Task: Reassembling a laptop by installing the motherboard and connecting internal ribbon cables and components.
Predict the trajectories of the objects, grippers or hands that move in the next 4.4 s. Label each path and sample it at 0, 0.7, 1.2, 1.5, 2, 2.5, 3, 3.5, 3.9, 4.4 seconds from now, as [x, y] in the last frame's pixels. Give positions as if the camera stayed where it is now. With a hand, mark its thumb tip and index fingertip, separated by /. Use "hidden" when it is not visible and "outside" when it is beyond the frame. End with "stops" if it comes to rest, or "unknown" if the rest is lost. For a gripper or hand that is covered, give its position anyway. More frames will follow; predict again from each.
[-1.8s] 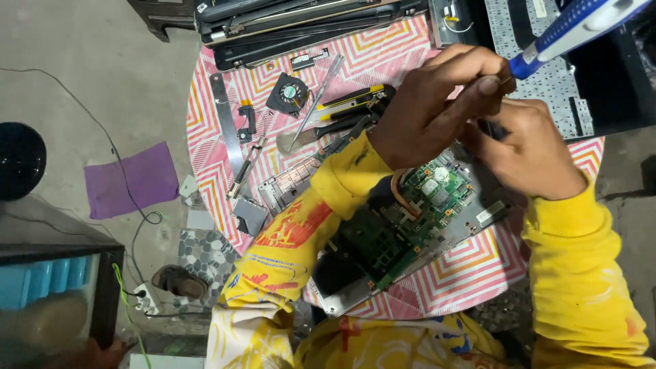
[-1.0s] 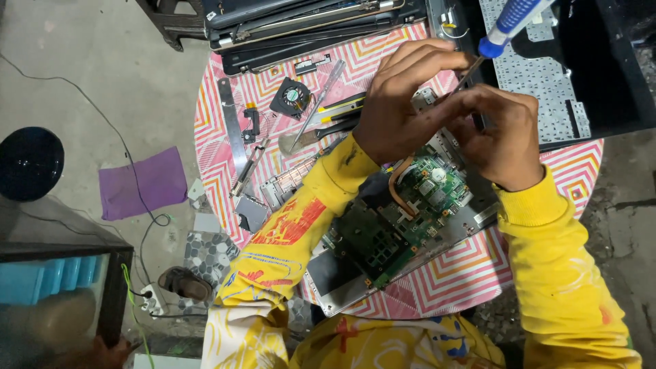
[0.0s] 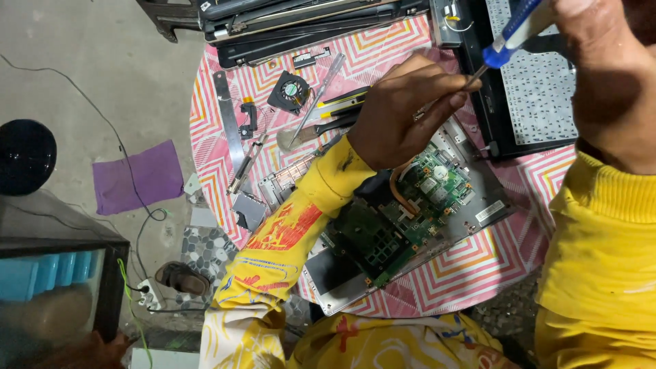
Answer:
long screwdriver with blue and white handle: [494, 57] [501, 39] [482, 42] [442, 41] [370, 24] [495, 40] [494, 109] [489, 103] [532, 204] [508, 211]
small magnet covered in screws: hidden hidden hidden hidden hidden hidden hidden hidden [471, 234] [443, 223]
left hand: [462, 101]/[475, 87] [505, 63]/[521, 34] [483, 57]/[497, 51] [448, 61]/[467, 37] [374, 63]/[407, 71] [481, 63]/[512, 80] [484, 117]/[500, 137] [479, 112]/[479, 131] [431, 123]/[437, 125] [434, 214]/[437, 202]
right hand: [568, 13]/outside outside unknown

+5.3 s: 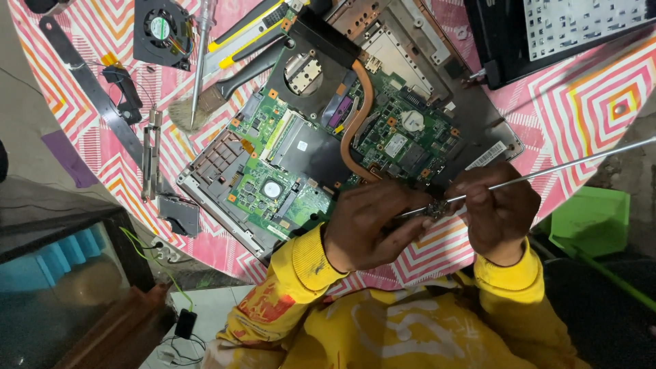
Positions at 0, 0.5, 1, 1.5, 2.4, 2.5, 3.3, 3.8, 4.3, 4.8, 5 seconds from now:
long screwdriver with blue and white handle: [554, 169] [557, 163] [554, 165] [552, 161] [558, 177] [558, 173] [554, 179] [554, 191] [549, 173] [559, 181] [563, 177]
small magnet covered in screws: [438, 209] [438, 206] [433, 207] [431, 210] [432, 215] [434, 214] [434, 214] [434, 222] [433, 224] [440, 210] [438, 210]
left hand: [427, 223]/[427, 203] [420, 215]/[424, 210] [426, 227]/[429, 191] [422, 224]/[430, 202] [419, 221]/[441, 204] [422, 222]/[440, 207] [426, 225]/[434, 208] [418, 225]/[426, 219] [414, 220]/[419, 219] [419, 228]/[431, 206] [417, 228]/[430, 204]
right hand: [475, 188]/[464, 188] [490, 197]/[478, 189] [483, 193]/[468, 189] [477, 190]/[463, 190] [483, 195]/[461, 201] [480, 195]/[461, 202] [491, 196]/[465, 202] [477, 205]/[455, 204] [472, 205]/[459, 202] [485, 200]/[479, 197] [497, 201]/[482, 196]

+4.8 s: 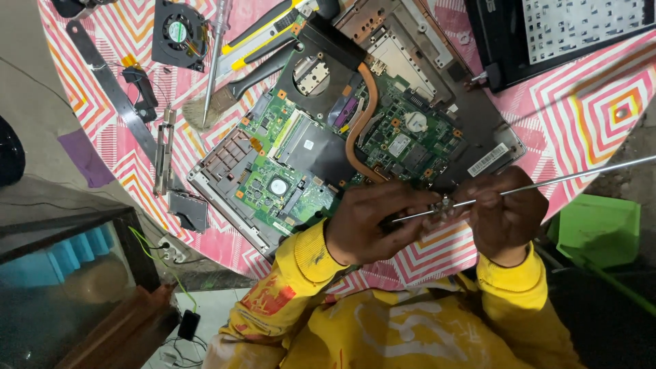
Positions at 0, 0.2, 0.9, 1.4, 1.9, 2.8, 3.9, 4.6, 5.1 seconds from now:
long screwdriver with blue and white handle: [559, 179] [562, 175] [554, 171] [553, 184] [552, 188] [546, 175] [546, 166] [551, 173] [553, 175]
small magnet covered in screws: [443, 207] [440, 207] [436, 207] [433, 208] [430, 206] [433, 205] [433, 203] [434, 201] [478, 185]
left hand: [421, 223]/[434, 202] [420, 223]/[432, 200] [419, 209]/[426, 203] [432, 218]/[429, 200] [429, 218]/[425, 200] [420, 215]/[433, 195] [419, 213]/[425, 202] [415, 205]/[420, 202] [389, 189]/[383, 183]
right hand: [487, 198]/[481, 196] [498, 198]/[484, 194] [478, 192]/[476, 186] [469, 197]/[473, 190] [462, 194]/[468, 189] [470, 190]/[470, 185] [469, 184]/[466, 183] [472, 186]/[464, 185] [524, 177]/[526, 181]

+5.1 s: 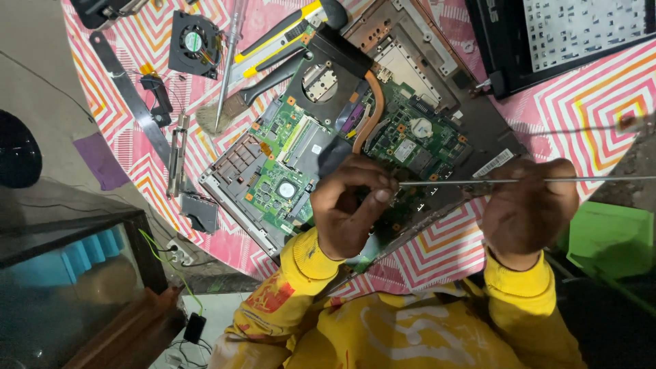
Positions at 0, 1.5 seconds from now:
left hand: [390, 193]/[384, 187] [390, 183]/[388, 172]
right hand: [525, 181]/[527, 185] [555, 176]/[539, 195]

